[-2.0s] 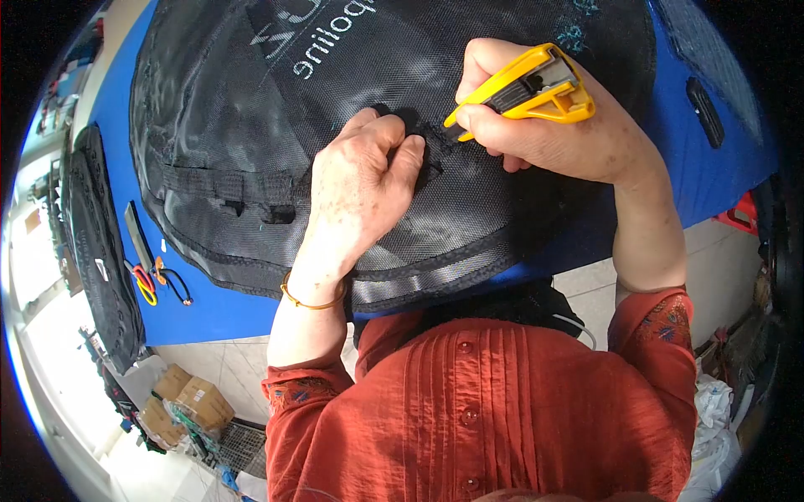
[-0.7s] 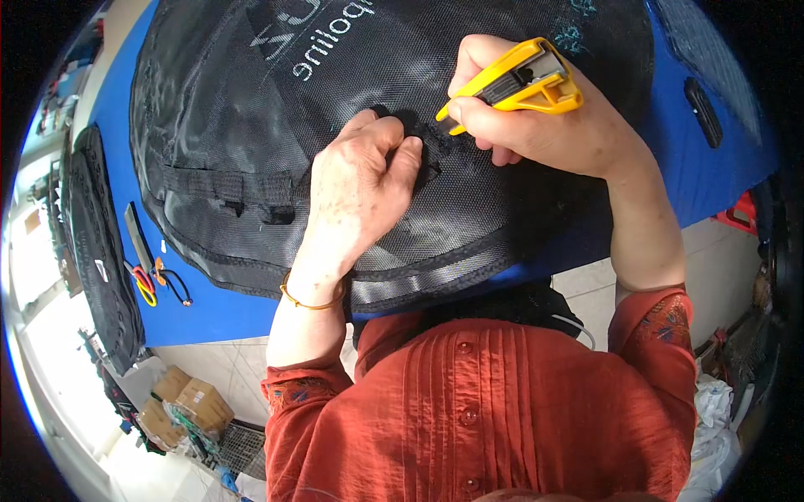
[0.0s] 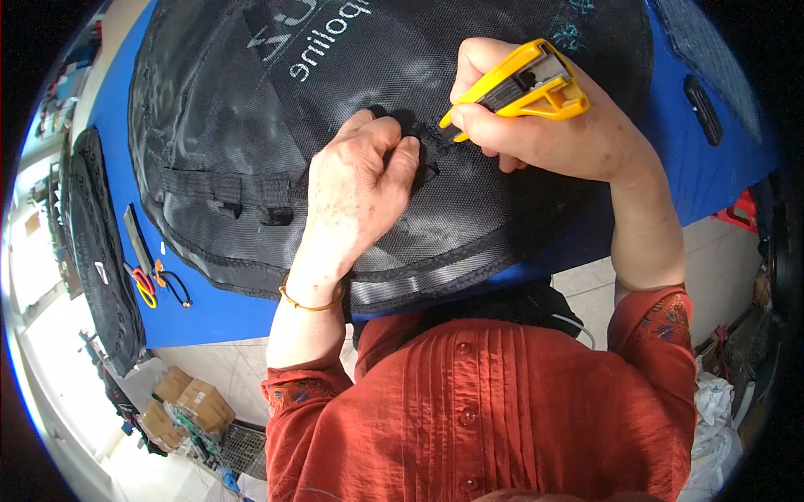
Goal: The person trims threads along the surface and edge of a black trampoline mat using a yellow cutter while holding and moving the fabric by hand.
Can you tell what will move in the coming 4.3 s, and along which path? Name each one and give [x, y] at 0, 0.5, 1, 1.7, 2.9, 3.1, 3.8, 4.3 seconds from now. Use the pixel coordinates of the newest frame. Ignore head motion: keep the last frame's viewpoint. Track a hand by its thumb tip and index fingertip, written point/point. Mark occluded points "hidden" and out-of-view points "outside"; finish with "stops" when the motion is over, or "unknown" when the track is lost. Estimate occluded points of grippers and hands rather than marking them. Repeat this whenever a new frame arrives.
yellow utility cutter: [520, 88] [499, 73] [501, 75] [521, 82] [526, 24] [604, 21] [642, 50] [643, 48]
round black trampoline mat: [374, 94] [375, 94] [375, 94] [375, 93] [349, 48] [318, 36] stops
right hand: [462, 117]/[473, 106] [458, 123]/[450, 103] [455, 124]/[452, 100] [464, 113]/[473, 104] [485, 10]/[484, 18] outside [627, 20]/[625, 23] [629, 21]/[626, 23]

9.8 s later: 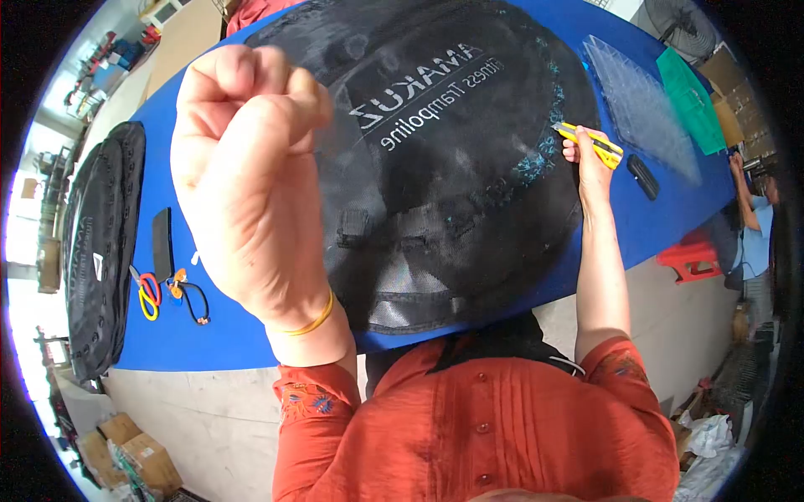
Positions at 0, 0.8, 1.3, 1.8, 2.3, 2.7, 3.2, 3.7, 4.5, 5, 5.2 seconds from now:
yellow utility cutter: [590, 143] [589, 143] [589, 143] [590, 144] [589, 142] [588, 142] [588, 138] [603, 140] [586, 135] [581, 129] [579, 125]
round black trampoline mat: [374, 144] [374, 144] [374, 144] [374, 144] [374, 144] [374, 144] [374, 144] [378, 144] [384, 144] [391, 147] [392, 152]
left hand: [303, 98]/[249, 99] outside/[228, 470] outside unknown
right hand: [578, 126]/[577, 129] [577, 127]/[576, 129] [577, 127]/[575, 128] [577, 127]/[576, 129] [577, 126]/[576, 127] [575, 126]/[574, 126] [576, 123]/[574, 124] [576, 120]/[574, 122] [572, 118]/[571, 120] [567, 113]/[564, 115] [565, 111]/[562, 112]

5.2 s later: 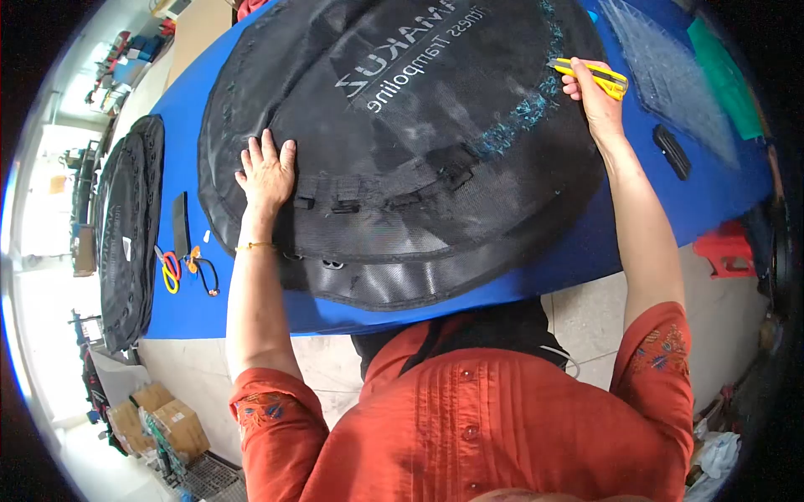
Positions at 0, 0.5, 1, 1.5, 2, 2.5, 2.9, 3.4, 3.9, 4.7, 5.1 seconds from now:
yellow utility cutter: [592, 75] [587, 76] [584, 75] [584, 76] [584, 75] [585, 75] [586, 76] [589, 78] [569, 80] [520, 106] [518, 110]
round black trampoline mat: [392, 117] [404, 120] [408, 120] [407, 122] [404, 121] [407, 122] [425, 116] [416, 129] [411, 124] [419, 125] [418, 126]
left hand: [292, 142]/[263, 130] [287, 145]/[264, 132] [283, 145]/[261, 132] [283, 146]/[262, 133] [285, 145]/[262, 132] [288, 142]/[264, 133] [470, 156]/[431, 133] [456, 166]/[440, 160] [450, 161]/[442, 157] stops
right hand: [573, 60]/[571, 62] [569, 60]/[567, 63] [564, 62]/[563, 63] [564, 62]/[564, 62] [563, 61]/[562, 63] [564, 60]/[563, 62] [564, 62]/[563, 64] [568, 62]/[565, 61] [551, 62]/[538, 66] [485, 116]/[492, 119] [484, 122]/[489, 122]

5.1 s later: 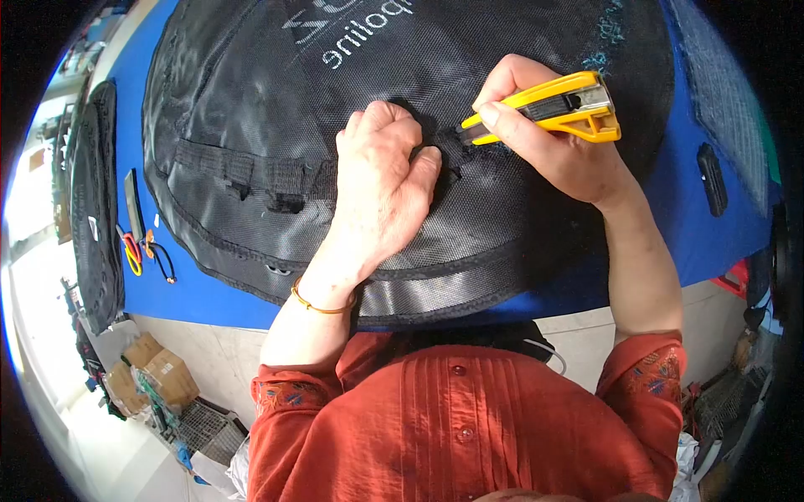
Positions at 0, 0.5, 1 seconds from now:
round black trampoline mat: [389, 95] [399, 95] [408, 95]
right hand: [487, 117]/[495, 120] [495, 131]/[504, 126] [502, 134]/[510, 124]

